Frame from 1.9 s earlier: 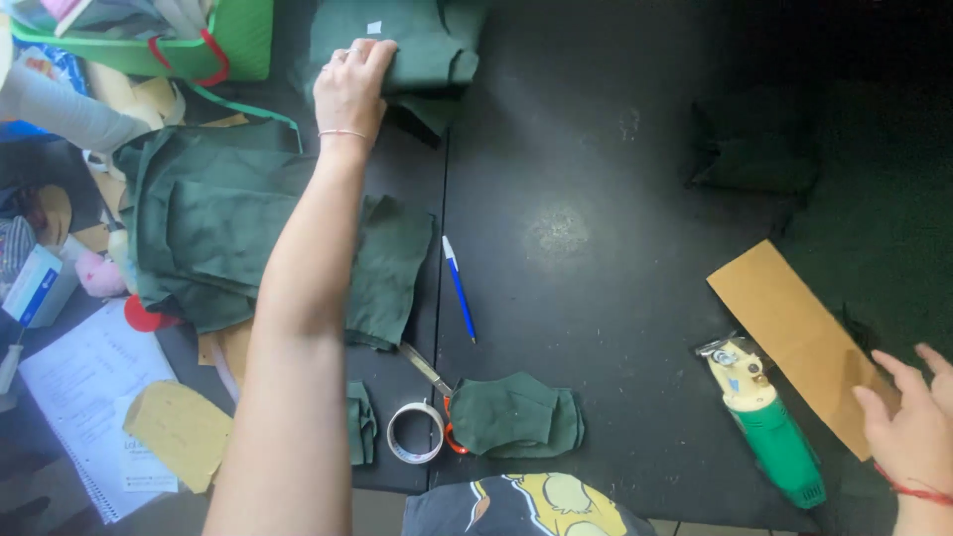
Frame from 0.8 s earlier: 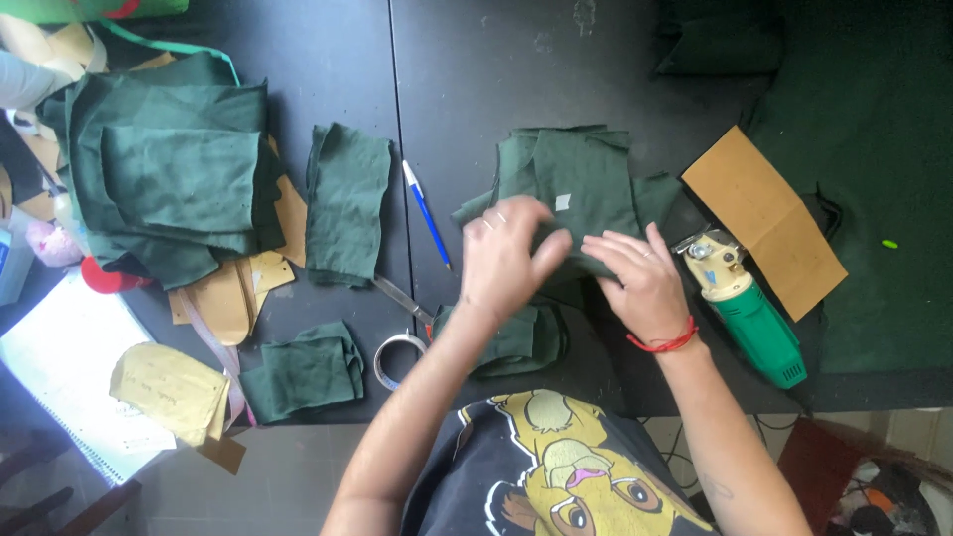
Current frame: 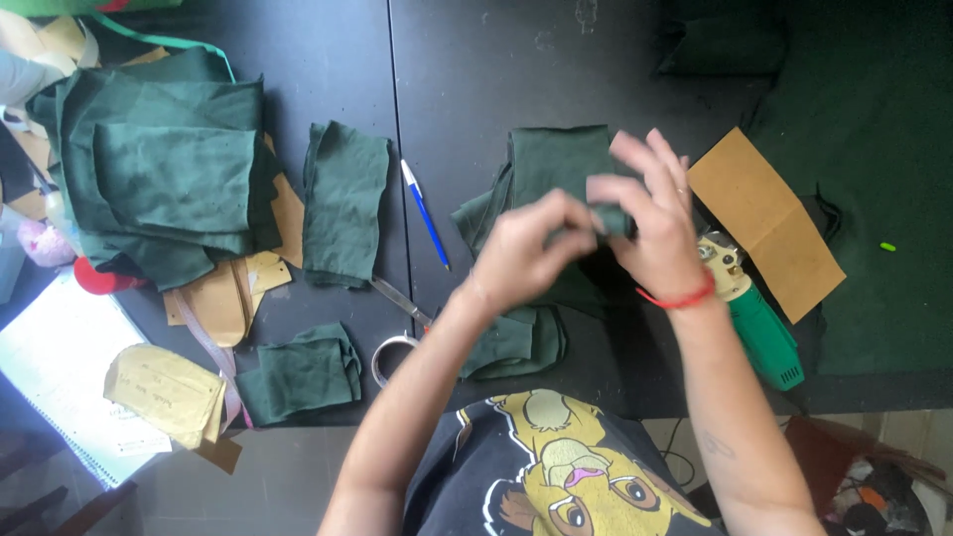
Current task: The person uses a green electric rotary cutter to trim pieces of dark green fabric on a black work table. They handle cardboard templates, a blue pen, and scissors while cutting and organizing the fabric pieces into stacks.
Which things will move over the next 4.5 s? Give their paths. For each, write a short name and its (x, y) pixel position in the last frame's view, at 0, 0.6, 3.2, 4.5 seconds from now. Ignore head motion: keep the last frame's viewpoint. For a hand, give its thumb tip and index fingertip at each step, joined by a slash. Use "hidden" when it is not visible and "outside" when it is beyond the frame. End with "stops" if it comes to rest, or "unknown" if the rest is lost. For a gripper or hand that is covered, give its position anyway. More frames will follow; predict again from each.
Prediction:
large green fabric panel with white label: (573, 208) (699, 332) (543, 61) (543, 61)
rectangular green fabric piece: hidden hidden (508, 233) (535, 233)
left hand: (590, 238)/(588, 226) (540, 239)/(576, 204) (564, 201)/(541, 156) (542, 256)/(530, 235)
right hand: (603, 219)/(600, 194) (842, 412)/(824, 361) (924, 187)/(939, 159) (553, 246)/(562, 234)

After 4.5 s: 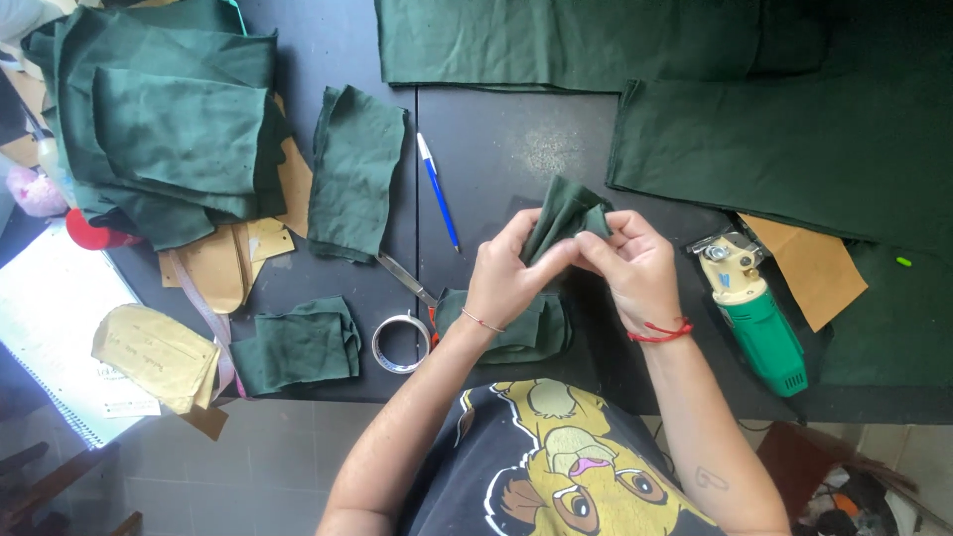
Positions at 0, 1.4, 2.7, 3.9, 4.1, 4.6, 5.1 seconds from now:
rectangular green fabric piece: (566, 220) (772, 161) (781, 153) stops
rounded green fabric pocket piece: (503, 323) (503, 323) (496, 328) (768, 152) stops
rounded green fabric pocket piece: hidden hidden hidden (501, 323) (509, 318) (629, 64) (586, 44)
left hand: (572, 245)/(560, 222) (753, 131)/(727, 127) (477, 325)/(459, 299) (475, 328)/(471, 317) (485, 340)/(481, 331) (471, 332)/(456, 307) (480, 347)/(477, 334)
right hand: (581, 236)/(591, 223) (819, 214)/(817, 159) (528, 347)/(534, 332) (525, 330)/(525, 293) (519, 335)/(522, 314) (629, 57)/(642, 31) (507, 331)/(488, 296)

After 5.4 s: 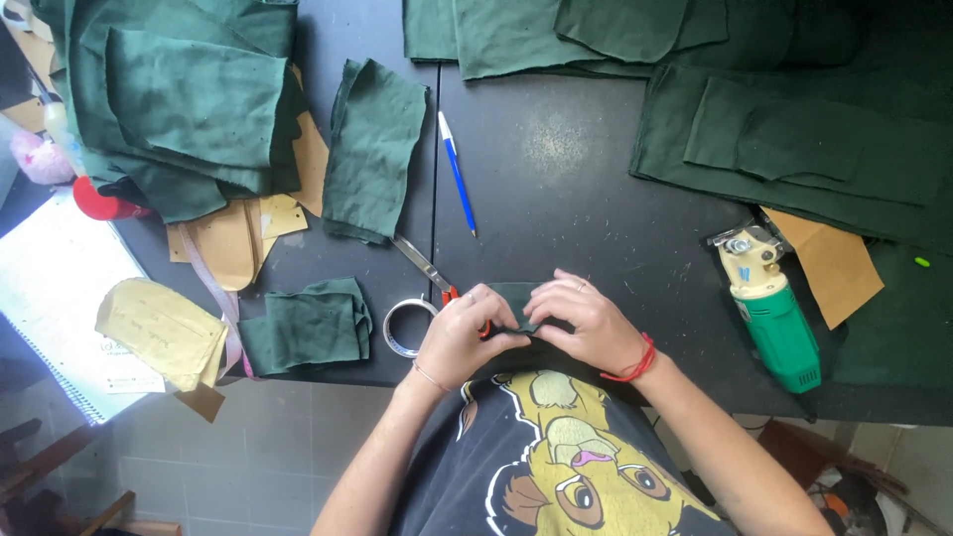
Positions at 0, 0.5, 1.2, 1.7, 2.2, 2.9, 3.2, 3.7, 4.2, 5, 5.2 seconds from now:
large green fabric panel: (782, 149) (782, 149) (782, 149) (782, 149) (782, 149) (782, 149) (782, 149) (782, 149) (782, 149) (782, 149) (817, 161)
small rounded green fabric flap: (518, 313) outside (644, 6) (644, 6) (644, 6) (644, 6) (644, 6) hidden hidden hidden hidden
small rounded green fabric flap: hidden (536, 322) (702, 219) (804, 158) (804, 158) (804, 158) (804, 158) (804, 158) (804, 158) hidden hidden
green fabric strip: (372, 150) (372, 150) (372, 150) (372, 150) (373, 145) (528, 246) (582, 165) (621, 7) stops
green fabric strip: hidden hidden hidden hidden hidden (366, 144) (366, 144) (366, 144) (444, 116) (841, 157) (841, 157)
left hand: (525, 342)/(512, 328) (510, 329)/(502, 303) (638, 242)/(627, 176) (436, 240)/(445, 218) (393, 178)/(394, 150) (492, 200)/(503, 182) (567, 190)/(566, 114) (450, 69)/(432, 31) (456, 151)/(436, 128) (698, 131)/(686, 87) (709, 137)/(659, 108)
right hand: (534, 329)/(528, 322) (698, 5)/outside (772, 202)/(802, 179) (712, 209)/(743, 179) (541, 277)/(542, 239) (572, 203)/(539, 188) (632, 106)/(662, 65) (692, 31)/(697, 8) (521, 198)/(548, 132) outside outside

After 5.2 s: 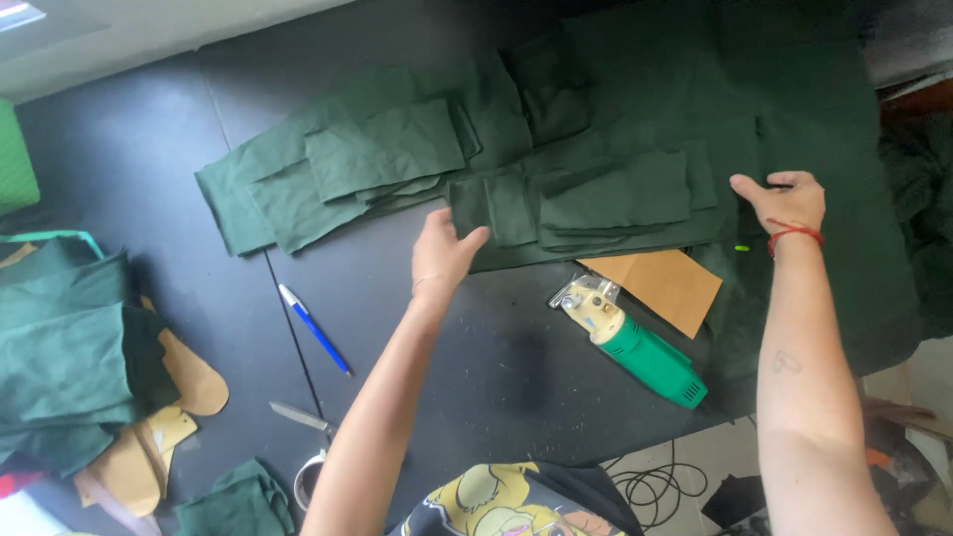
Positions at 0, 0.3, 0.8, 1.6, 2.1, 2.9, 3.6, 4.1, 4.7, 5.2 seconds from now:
blue pen with white cap: (314, 329) (314, 329) (314, 329) (314, 329) (312, 337) (316, 512) (302, 532) outside outside (401, 334)
roll of tape: (313, 482) (313, 482) (313, 482) (311, 485) (312, 496) (322, 513) (344, 531) (321, 504) (291, 472) (200, 478)
large green fabric panel: (603, 201) (611, 196) (521, 253) (416, 305) stops
green fabric strip: (614, 194) (611, 194) (494, 269) hidden hidden hidden hidden hidden hidden hidden
small white tape label: hidden hidden hidden hidden hidden hidden outside outside (292, 514) (357, 388)
left hand: (482, 231)/(446, 215) (493, 223)/(487, 211) (388, 338)/(367, 315) (310, 480)/(314, 469) (294, 509)/(293, 505) outside outside outside (235, 501)/(234, 495) (223, 467)/(189, 456)
right hand: (736, 178)/(772, 178) (715, 182)/(766, 168) (588, 236)/(608, 219) (371, 381)/(372, 347) (329, 361)/(344, 352) outside outside outside (276, 505)/(293, 511) (399, 311)/(399, 314)

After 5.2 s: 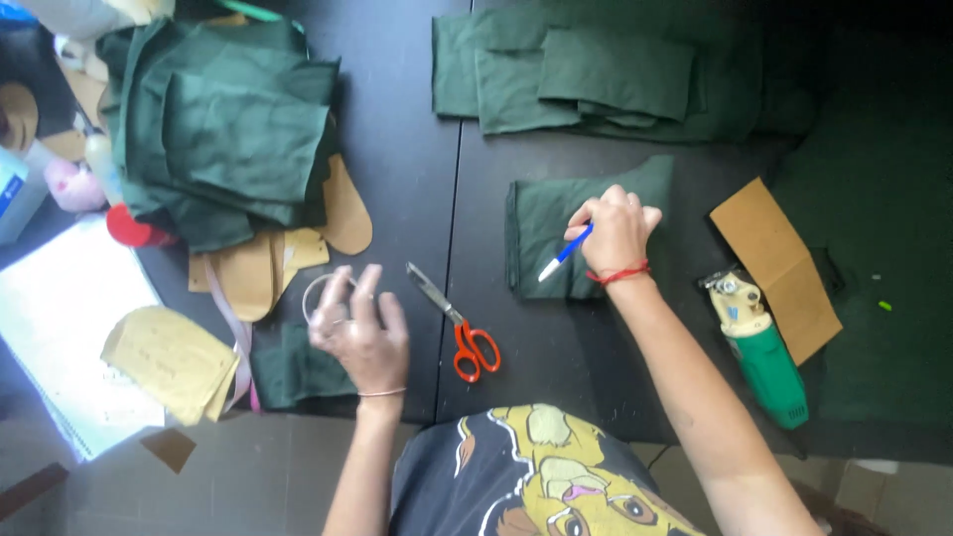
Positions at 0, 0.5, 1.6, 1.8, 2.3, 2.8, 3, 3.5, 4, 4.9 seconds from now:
blue pen with white cap: (567, 250) (726, 121) (600, 120) (660, 58) (712, 176) (625, 62) (591, 18) outside (656, 225) (685, 282)
large green fabric panel with white label: (603, 71) (603, 71) (522, 62) (521, 65) (606, 194) (596, 227) (562, 133) outside (411, 5) (411, 5)
large green fabric panel: (581, 235) (581, 235) (581, 235) (581, 235) (587, 245) (593, 254) (561, 175) hidden hidden hidden
large green fabric panel with white label: (235, 122) (235, 122) (235, 122) (235, 122) (235, 122) (235, 122) (235, 122) (235, 122) (235, 122) (170, 70)
bunch of small green fabric pieces: (243, 137) (243, 137) (243, 137) (243, 137) (243, 137) (243, 137) (243, 137) (243, 137) (243, 137) (173, 65)
small white tape label: (550, 272) (577, 226) (577, 226) (577, 226) hidden hidden hidden hidden hidden hidden
left hand: (390, 293)/(378, 267) (445, 87)/(414, 65) (458, 55)/(433, 38) (467, 71)/(424, 48) (552, 190)/(536, 174) (559, 240)/(529, 237) (499, 135)/(477, 130) (370, 103)/(356, 74) (309, 203)/(291, 173) (182, 110)/(162, 104)
right hand: (577, 228)/(580, 230) (711, 120)/(754, 123) (571, 55)/(572, 62) (621, 61)/(617, 81) (663, 191)/(675, 208) (638, 229)/(650, 235) (603, 137)/(616, 131) outside (644, 253)/(648, 229) (696, 327)/(678, 306)

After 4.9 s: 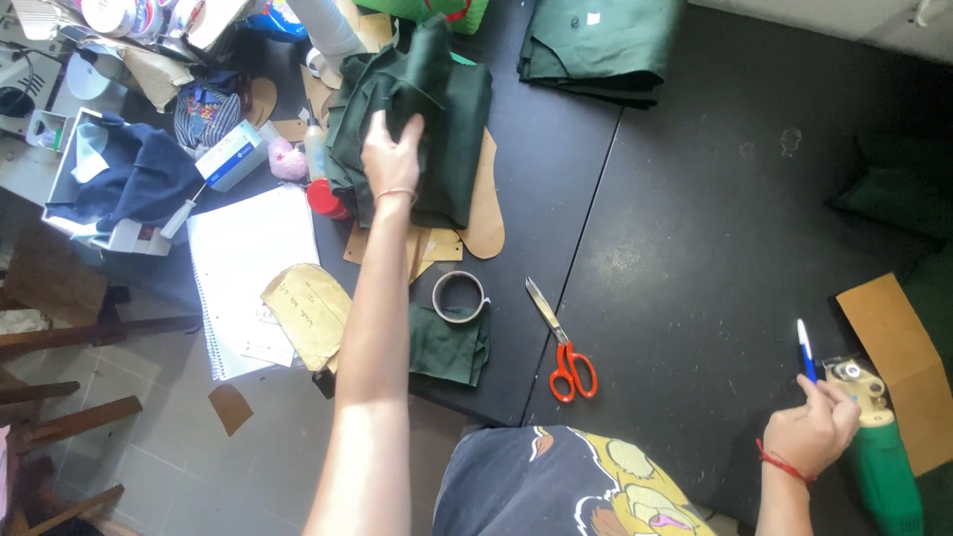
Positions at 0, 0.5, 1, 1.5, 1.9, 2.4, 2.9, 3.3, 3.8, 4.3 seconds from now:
blue pen with white cap: (807, 357) (820, 376) stops
large green fabric panel with white label: (410, 89) (693, 252) (721, 255) (721, 255) (721, 255) (721, 255) (721, 255) (721, 255) (714, 284) (714, 299)
bunch of small green fabric pieces: (414, 86) (699, 247) (682, 278) (699, 271) (747, 258) (697, 270) (839, 260) (750, 295) outside (948, 364)
left hand: (418, 119)/(399, 113) (647, 296)/(647, 255) (642, 352)/(678, 338) (657, 312)/(665, 306) (625, 310)/(623, 301) (643, 315)/(633, 305) (653, 326)/(632, 307) (738, 324)/(744, 322) (706, 252)/(717, 220) (594, 362)/(645, 359)
right hand: (821, 402)/(802, 377) (765, 269)/(685, 253) (772, 290)/(795, 272) (649, 337)/(670, 297) (801, 271)/(801, 265) (659, 326)/(672, 295) (843, 301)/(856, 289) (717, 339)/(747, 313) outside outside

